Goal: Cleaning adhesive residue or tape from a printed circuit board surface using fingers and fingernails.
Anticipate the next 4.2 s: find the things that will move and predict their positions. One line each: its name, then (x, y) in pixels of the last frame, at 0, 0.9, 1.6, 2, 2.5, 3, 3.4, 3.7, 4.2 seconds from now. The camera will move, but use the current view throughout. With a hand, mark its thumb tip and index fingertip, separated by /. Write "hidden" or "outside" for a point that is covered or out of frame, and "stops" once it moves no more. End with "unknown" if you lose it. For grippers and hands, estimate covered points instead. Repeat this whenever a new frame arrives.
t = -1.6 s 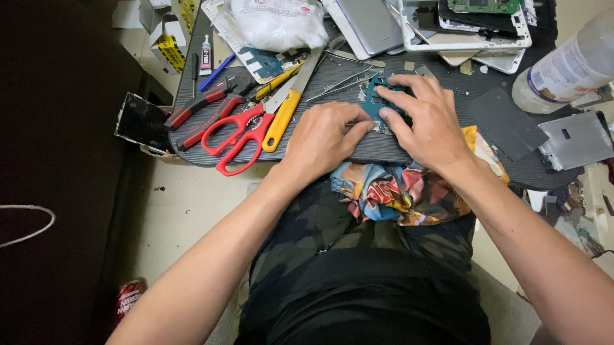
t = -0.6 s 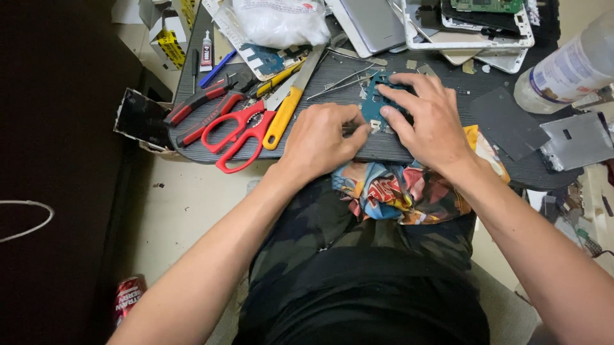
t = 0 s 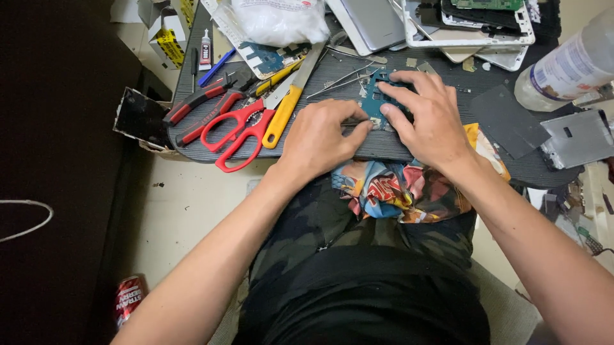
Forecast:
left hand: (364, 127)/(363, 122) (368, 132)/(367, 130) (366, 119)/(365, 118) (366, 115)/(368, 110) (366, 117)/(368, 110) (364, 115)/(367, 111) (365, 117)/(368, 115) (367, 113)/(369, 108) (362, 119)/(364, 115)
right hand: (384, 108)/(377, 87) (385, 106)/(377, 87) (389, 102)/(388, 77) (380, 118)/(388, 117) (380, 112)/(386, 114) (383, 112)/(385, 113) (383, 115)/(384, 115) (387, 111)/(383, 109) (392, 97)/(389, 85)

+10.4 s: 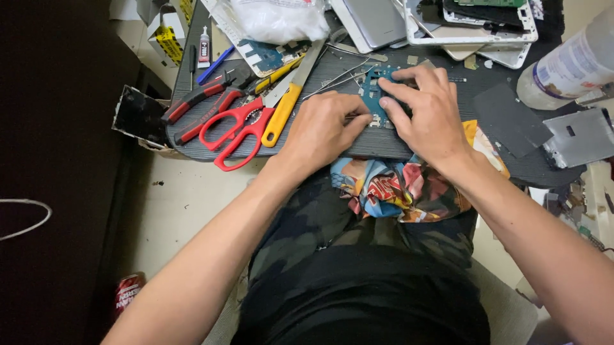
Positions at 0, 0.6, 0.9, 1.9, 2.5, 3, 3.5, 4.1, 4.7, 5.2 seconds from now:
left hand: (363, 119)/(362, 118) (360, 118)/(361, 117) (362, 119)/(361, 119) (365, 121)/(363, 118) (371, 116)/(360, 123) (359, 123)/(355, 123) (363, 127)/(363, 125) (367, 132)/(364, 130) (360, 119)/(358, 116) (364, 130)/(360, 128)
right hand: (383, 99)/(378, 83) (384, 100)/(377, 84) (384, 99)/(379, 83) (386, 102)/(382, 84) (384, 102)/(381, 83) (384, 101)/(379, 83) (384, 99)/(379, 82) (386, 102)/(383, 85) (388, 95)/(393, 81) (381, 100)/(407, 90)

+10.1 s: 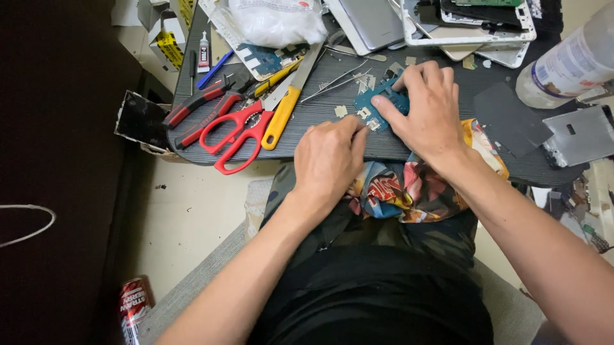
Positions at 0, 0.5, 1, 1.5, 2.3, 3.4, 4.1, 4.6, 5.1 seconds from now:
metal tweezers: (336, 81) (336, 81) (336, 81) (336, 81) (336, 81) (354, 113) (364, 129) stops
thin metal scraper blade: hidden hidden hidden (350, 125) (331, 125) stops
left hand: (363, 132)/(355, 133) (360, 133)/(355, 134) (361, 131)/(358, 135) (363, 121)/(361, 121) (349, 118)/(340, 118) (346, 121)/(347, 111) (362, 137)/(362, 131) stops
right hand: (378, 100)/(399, 90) (378, 100)/(398, 88) (379, 100)/(400, 90) (376, 117)/(372, 105) (397, 92)/(398, 90) (396, 91)/(399, 86) (394, 94)/(394, 89) stops

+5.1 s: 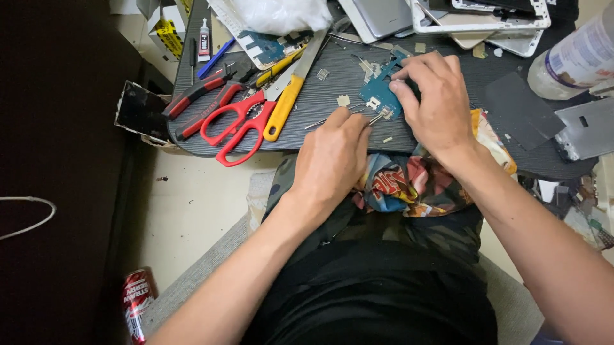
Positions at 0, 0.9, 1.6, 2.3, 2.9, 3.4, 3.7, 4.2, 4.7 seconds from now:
metal tweezers: (370, 122) (367, 115) (367, 113) (365, 109) (365, 111) (363, 110) (362, 106) (359, 102) (358, 103)
left hand: (365, 131)/(364, 125) (363, 119)/(362, 121) (358, 118)/(358, 122) (359, 115)/(359, 115) (361, 121)/(358, 117) (359, 116)/(352, 121) (357, 112)/(353, 120) stops
right hand: (396, 83)/(397, 79) (395, 84)/(395, 78) (396, 83)/(395, 79) (388, 97)/(388, 98) (405, 73)/(404, 81) (407, 76)/(408, 70) (400, 84)/(401, 79) stops

